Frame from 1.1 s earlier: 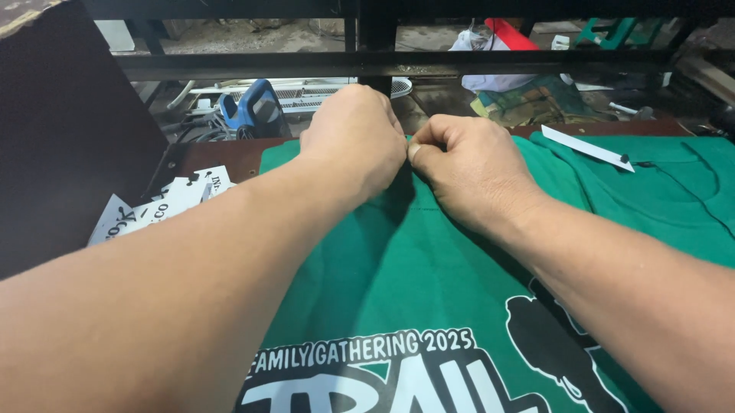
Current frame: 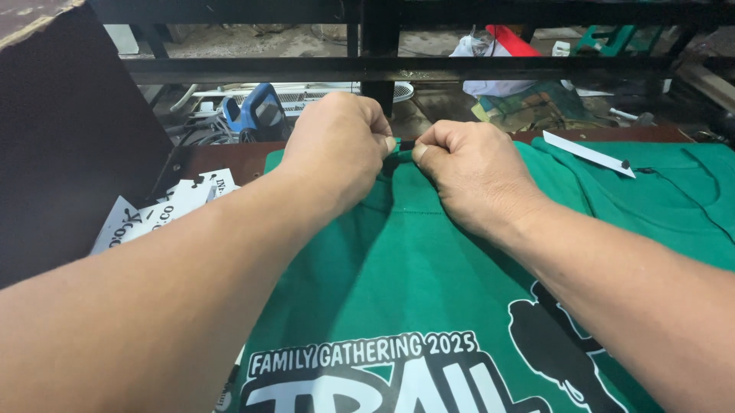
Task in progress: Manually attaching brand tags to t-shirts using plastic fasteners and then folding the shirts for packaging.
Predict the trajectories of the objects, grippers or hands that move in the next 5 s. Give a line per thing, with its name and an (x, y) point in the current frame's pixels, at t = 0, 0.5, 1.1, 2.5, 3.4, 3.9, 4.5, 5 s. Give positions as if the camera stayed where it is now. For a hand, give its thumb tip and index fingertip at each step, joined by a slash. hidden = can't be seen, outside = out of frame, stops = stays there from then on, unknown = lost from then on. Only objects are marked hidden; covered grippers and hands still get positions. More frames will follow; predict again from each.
white hang tag with black string: hidden hidden hidden hidden hidden (406, 155) (349, 168) (349, 168)
left hand: (378, 137)/(385, 137) (393, 135)/(397, 145) (395, 143)/(396, 158) (392, 137)/(398, 145) (397, 138)/(404, 146) (379, 131)/(389, 139) (413, 126)/(396, 111) (512, 230)/(475, 129)
right hand: (419, 149)/(410, 159) (420, 148)/(415, 161) (417, 152)/(409, 155) (425, 154)/(418, 149) (437, 139)/(438, 151) (490, 119)/(484, 118) (577, 132)/(575, 138) (589, 172)/(582, 180)

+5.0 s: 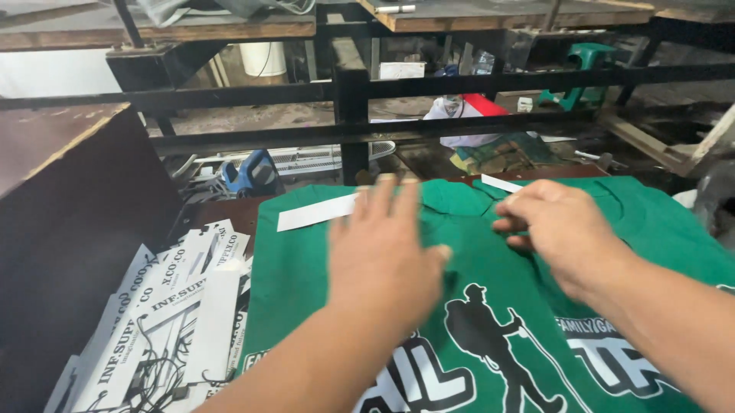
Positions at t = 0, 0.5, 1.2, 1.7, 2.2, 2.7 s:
green printed t-shirt: (388, 313) (388, 313) (392, 314) (397, 316) (400, 324) (405, 353)
left hand: (446, 249)/(412, 177) (480, 319)/(458, 299) (485, 310)/(471, 247) (543, 397)/(528, 368) outside/(567, 359) (447, 314)/(445, 335)
right hand: (506, 203)/(502, 210) (491, 236)/(485, 223) (485, 267)/(477, 279) (518, 301)/(548, 305) (524, 303)/(536, 309) (539, 240)/(505, 269)

